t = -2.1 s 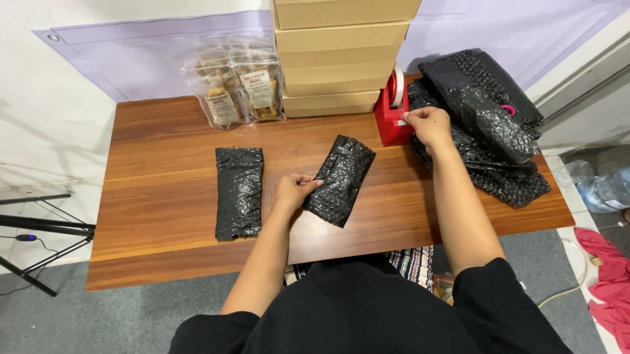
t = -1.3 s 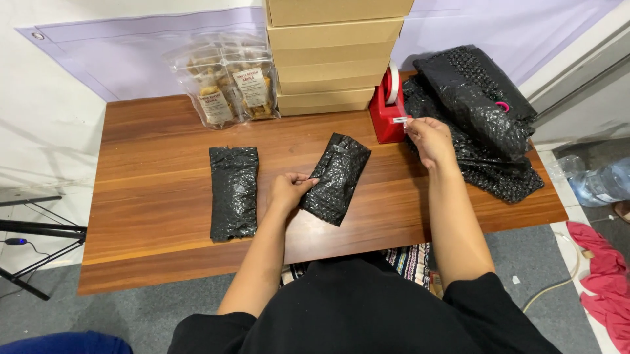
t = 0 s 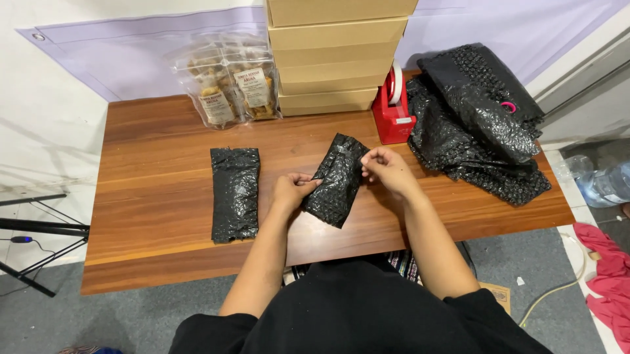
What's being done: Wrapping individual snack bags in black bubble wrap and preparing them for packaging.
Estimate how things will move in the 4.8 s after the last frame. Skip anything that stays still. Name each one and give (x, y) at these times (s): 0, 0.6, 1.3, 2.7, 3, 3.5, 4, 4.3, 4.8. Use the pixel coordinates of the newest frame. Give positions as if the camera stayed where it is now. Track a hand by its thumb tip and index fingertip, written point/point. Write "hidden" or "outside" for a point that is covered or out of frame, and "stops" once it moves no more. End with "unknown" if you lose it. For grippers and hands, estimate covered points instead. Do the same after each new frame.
snack bag wrapped in black bubble wrap: (336, 180) (339, 182) (339, 182) (340, 187) (340, 189) (340, 188) (340, 182) (335, 165) (336, 165)
left hand: (321, 184)/(313, 180) (322, 185)/(313, 180) (321, 185)/(313, 180) (320, 188)/(314, 183) (320, 189)/(314, 183) (320, 185)/(313, 188) (319, 196)/(313, 193) (318, 180)/(312, 178) (314, 180)/(310, 179)
right hand: (363, 161)/(364, 160) (330, 169)/(336, 171) (329, 170)/(336, 173) (333, 177)/(349, 168) (337, 181)/(355, 172) (345, 186)/(364, 177) (346, 179)/(363, 172) (327, 181)/(327, 153) (341, 176)/(336, 167)

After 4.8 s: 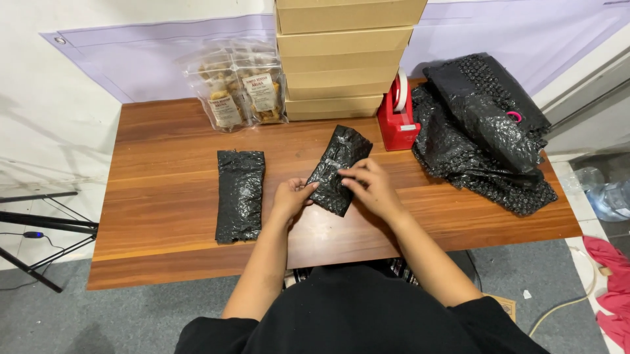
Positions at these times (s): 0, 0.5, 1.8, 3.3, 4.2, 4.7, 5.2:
right hand: (343, 181)/(339, 172) (414, 122)/(417, 121) (412, 134)/(414, 136) (331, 173)/(329, 171) (325, 179)/(327, 163) (323, 182)/(328, 167) (328, 182)/(333, 167)

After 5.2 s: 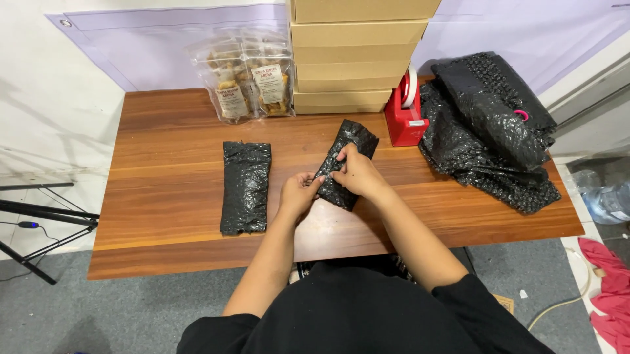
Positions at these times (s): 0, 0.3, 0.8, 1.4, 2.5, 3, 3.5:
snack bag wrapped in black bubble wrap: (345, 165) (345, 164) (348, 166) (348, 165) (356, 178) (340, 174) (283, 178)
left hand: (324, 178)/(322, 177) (324, 179)/(322, 178) (323, 179)/(321, 179) (323, 176)/(320, 181) (323, 167)/(332, 177) (336, 186)/(329, 173) (241, 191)/(229, 171)
right hand: (335, 175)/(341, 160) (336, 178)/(343, 163) (335, 179)/(348, 167) (342, 181)/(356, 174) (371, 181)/(368, 164) (347, 188)/(351, 168) (288, 188)/(292, 173)

